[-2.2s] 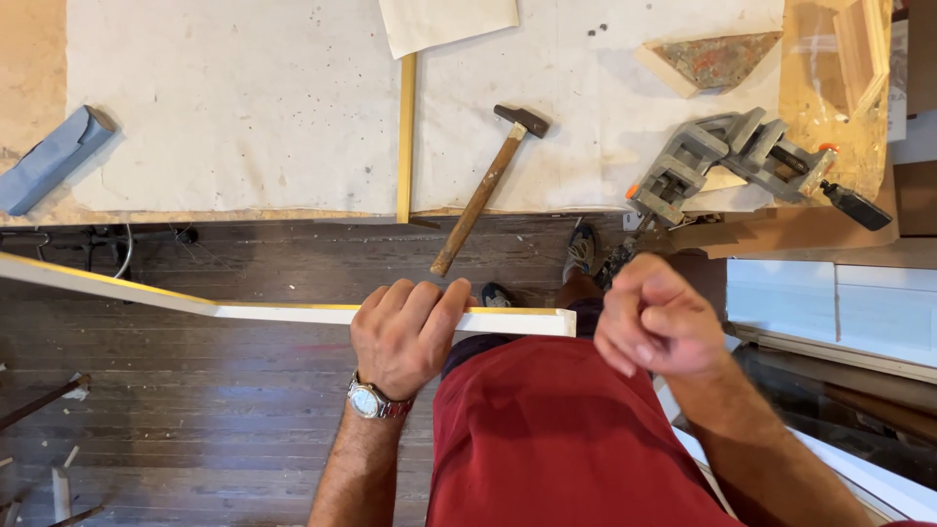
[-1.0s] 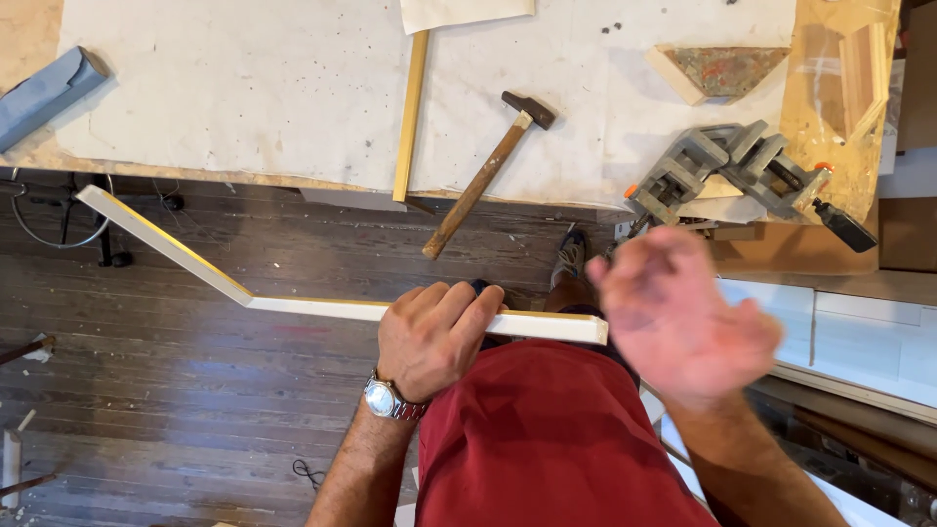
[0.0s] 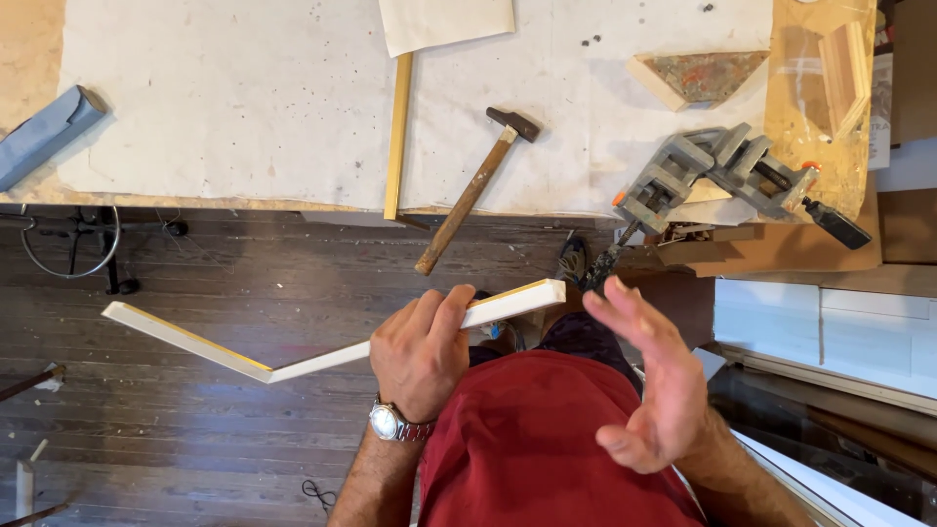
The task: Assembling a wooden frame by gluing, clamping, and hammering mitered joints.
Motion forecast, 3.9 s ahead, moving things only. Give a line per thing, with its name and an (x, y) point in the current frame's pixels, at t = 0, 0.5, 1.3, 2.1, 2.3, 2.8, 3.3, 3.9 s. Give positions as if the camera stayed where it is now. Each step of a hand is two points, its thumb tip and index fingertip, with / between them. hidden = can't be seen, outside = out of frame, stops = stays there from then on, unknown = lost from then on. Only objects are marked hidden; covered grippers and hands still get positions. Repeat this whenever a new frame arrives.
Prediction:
L-shaped white and gold frame half: (348, 354) (349, 353) (439, 223) (579, 22) (544, 19) (553, 46) (544, 53) (533, 52)
left hand: (447, 301)/(469, 292) (461, 300)/(476, 294) (543, 236)/(546, 225) (678, 161)/(700, 142) (644, 158)/(659, 146) (642, 158)/(636, 148) (644, 161)/(639, 154) (626, 156)/(641, 136)
right hand: (600, 431)/(628, 315) (679, 361)/(598, 265) (641, 303)/(657, 336) (701, 239)/(705, 264) (659, 276)/(658, 297) (644, 260)/(630, 275) (653, 244)/(641, 262) (657, 256)/(650, 268)

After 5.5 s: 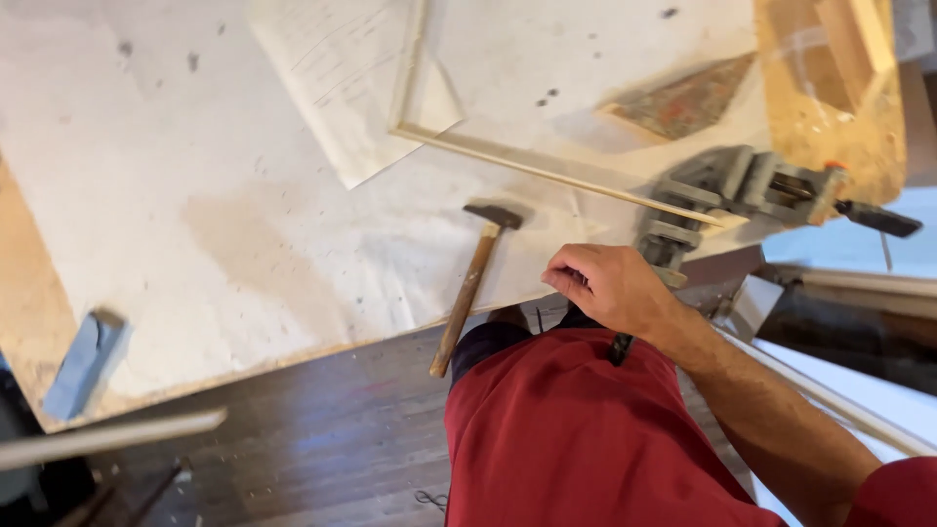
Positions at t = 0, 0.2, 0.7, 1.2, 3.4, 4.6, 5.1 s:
L-shaped white and gold frame half: hidden (131, 259) (786, 9) (837, 20) outside stops
paint-stained trapezoid wood block: (685, 102) (685, 102) (685, 102) (656, 121) (393, 231) (382, 230) (382, 230)
light pine wood block: (857, 47) (857, 47) (857, 47) (857, 47) (857, 47) (857, 47) (868, 75)
right hand: (549, 273)/(556, 274) (645, 239)/(646, 236) (808, 118)/(831, 58) (826, 87)/(833, 81) outside/(931, 51) (856, 298)/(857, 331) (911, 131)/outside

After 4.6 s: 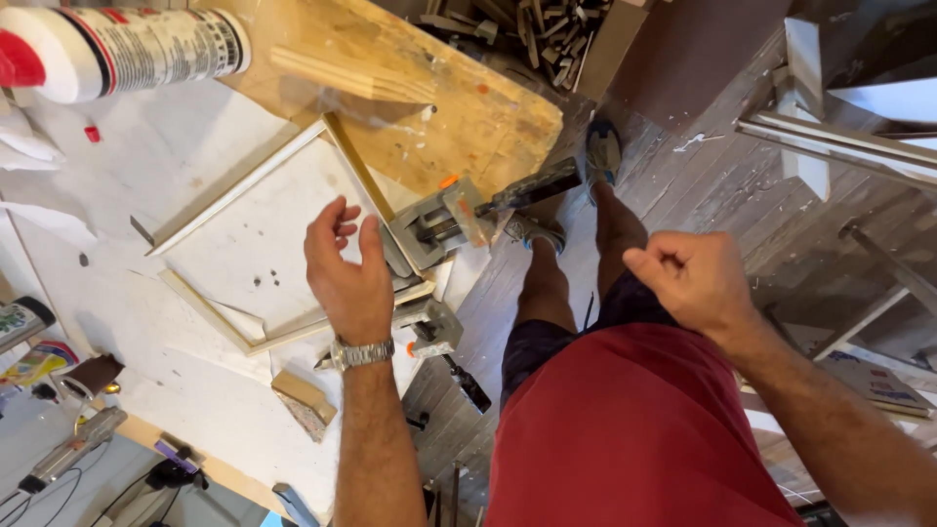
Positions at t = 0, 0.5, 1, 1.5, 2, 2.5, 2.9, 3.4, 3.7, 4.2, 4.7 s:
L-shaped white and gold frame half: (307, 328) (307, 328) (296, 337) (287, 333) (285, 343) (275, 359) stops
L-shaped white and gold frame half: (266, 165) (266, 165) (266, 165) (266, 165) (266, 165) (266, 165) (266, 165) (250, 189) (255, 180) (234, 210) (148, 328)
paint-stained trapezoid wood block: (305, 401) (305, 401) (305, 401) (305, 401) (305, 401) (306, 394) (279, 357) (365, 241) (375, 244) (392, 232) (398, 241)
light pine wood block: (354, 79) (395, 86) (360, 192) (383, 328) (394, 316) stops
left hand: (370, 218)/(342, 203) (340, 343)/(334, 321) (337, 335)/(334, 314) (336, 313)/(350, 303) (349, 319)/(352, 303) (320, 427)/(270, 410) (293, 411)/(253, 372) (350, 296)/(327, 234) (370, 296)/(335, 238) (386, 276)/(336, 222) (375, 304)/(361, 259)
right hand: (627, 248)/(653, 281) (444, 144)/(422, 102) (364, 212)/(376, 215) (372, 349)/(367, 339) (418, 339)/(377, 329) (481, 357)/(473, 348) (461, 362)/(456, 347) (350, 184)/(370, 146) (360, 164)/(349, 121) (358, 172)/(336, 120) (480, 329)/(481, 310)

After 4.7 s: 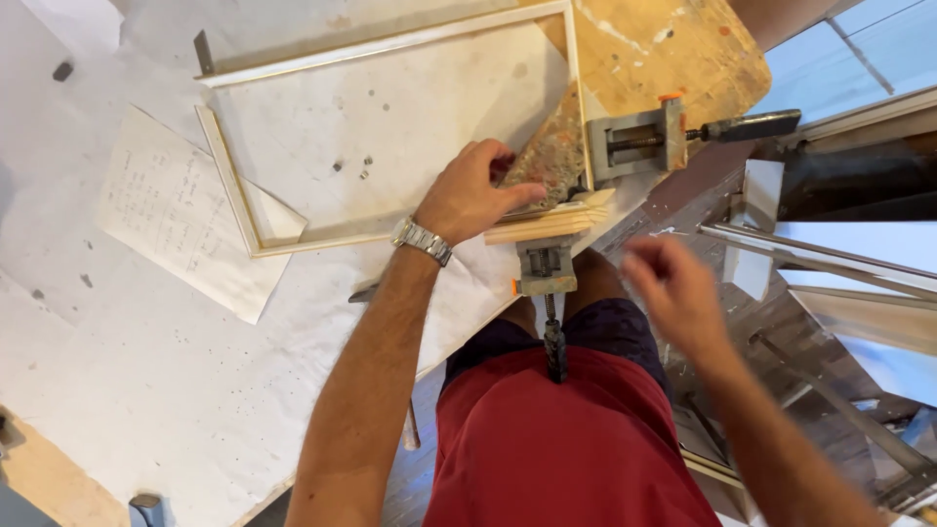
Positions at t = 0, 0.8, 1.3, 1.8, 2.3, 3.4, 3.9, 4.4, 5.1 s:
L-shaped white and gold frame half: (432, 34) (432, 34) (432, 34) (432, 34) (432, 34) (432, 34) (432, 34) (479, 19) (458, 50)
paint-stained trapezoid wood block: (553, 158) (560, 142) (563, 140) (566, 144) (565, 147) (569, 147) (566, 153) (560, 174) (560, 174)
light pine wood block: (548, 224) (548, 224) (541, 230) (567, 226) stops
gray corner clamp with black handles: (586, 179) (581, 183) (588, 186) (588, 186) (588, 181) (589, 180) (590, 187) (584, 188) (581, 199)
left hand: (550, 195)/(514, 161) (575, 191)/(529, 154) (579, 193)/(539, 143) (586, 194)/(538, 145) (585, 203)/(537, 148) (588, 197)/(543, 146) (587, 201)/(543, 141) (605, 101)/(597, 104) (573, 140)/(583, 108)
right hand: (628, 263)/(628, 247) (540, 354)/(564, 349) (551, 236)/(571, 214) (564, 327)/(591, 309) (565, 346)/(549, 356) (558, 337)/(547, 322) (534, 328)/(542, 349) (766, 150)/(792, 120) (738, 130)/(747, 127)

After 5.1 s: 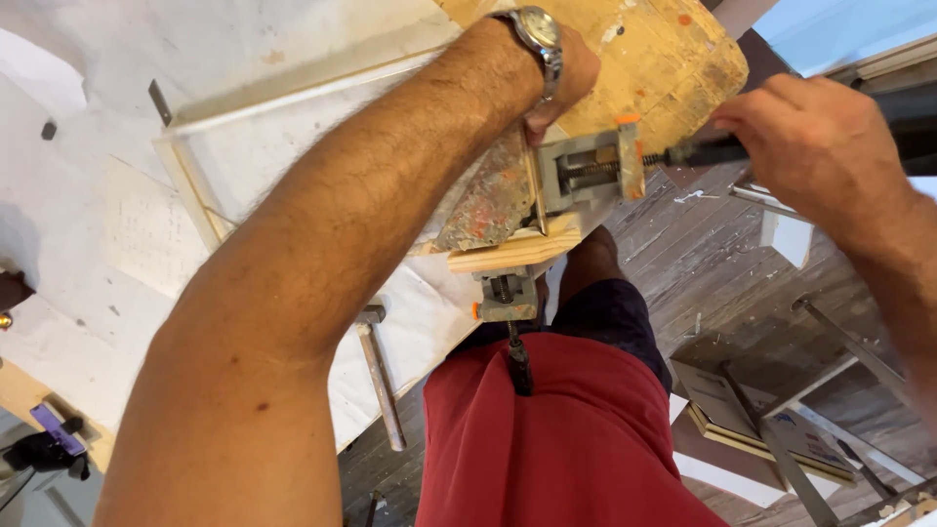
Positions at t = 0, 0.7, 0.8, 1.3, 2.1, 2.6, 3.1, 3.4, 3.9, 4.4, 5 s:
L-shaped white and gold frame half: (417, 250) (417, 250) (417, 250) (417, 250) (417, 250) (417, 250) (302, 259) (335, 245) (396, 255) (399, 255) (393, 263)
L-shaped white and gold frame half: (359, 81) (381, 71) (374, 72) (376, 70) (388, 53) (388, 53) (388, 53) (377, 23) outside (427, 1) outside
paint-stained trapezoid wood block: (490, 202) (490, 202) (490, 202) (490, 202) (490, 202) (490, 202) (490, 202) (537, 150) (600, 83) stops
light pine wood block: (514, 252) (514, 252) (514, 252) (514, 252) (514, 252) (514, 252) (514, 252) (563, 203) (641, 141) (639, 140) (647, 127)
gray corner clamp with black handles: (542, 208) (543, 210) (546, 208) (547, 207) (547, 238) (550, 208) (551, 205) (595, 162) (665, 89) (669, 86) (678, 64)
left hand: (522, 147)/(536, 105) (526, 114)/(527, 119) (521, 127)/(537, 107) (536, 110)/(531, 128) (691, 206)/(681, 80) (566, 146)/(556, 98) (405, 233)/(414, 225) (446, 206)/(455, 198) (515, 194)/(514, 184) stops
right hand: (717, 116)/(729, 112) (694, 185)/(715, 134) (701, 176)/(711, 138) (701, 161)/(710, 147) (699, 121)/(726, 153) (786, 162)/(790, 151) (500, 351)/(494, 346) (555, 314)/(550, 314) (635, 270)/(638, 284) (650, 264)/(663, 269) (601, 203)/(711, 98)

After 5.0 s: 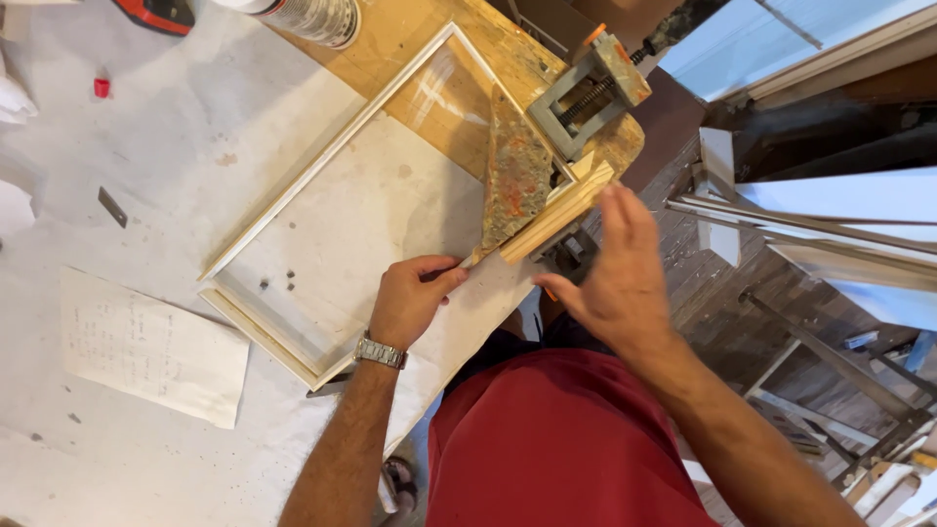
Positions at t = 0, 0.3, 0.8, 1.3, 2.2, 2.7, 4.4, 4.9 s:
L-shaped white and gold frame half: (359, 351) (359, 346) (354, 360) (441, 282) (418, 290) (418, 290) (405, 317) (401, 312)
paint-stained trapezoid wood block: (512, 176) (512, 176) (512, 176) (512, 176) (512, 176) (512, 176) (512, 176) (546, 153)
light pine wood block: (556, 214) (526, 241) (526, 243) (526, 243) (526, 243) (526, 243) (526, 243) (543, 228)
gray corner clamp with black handles: (571, 164) (570, 160) (568, 170) (568, 170) (557, 175) (559, 179) (580, 175) (601, 145)
left hand: (465, 272)/(455, 262) (467, 273)/(454, 264) (465, 272)/(453, 262) (450, 285)/(451, 272) (440, 284)/(436, 273) (443, 285)/(439, 274) (544, 352)/(547, 344) (651, 293)/(652, 280)
right hand: (532, 276)/(600, 191) (533, 254)/(556, 217) (598, 235)/(630, 189) (598, 298)/(625, 254) (615, 287)/(604, 334) (582, 310)/(598, 322) (688, 91)/(690, 31) unknown

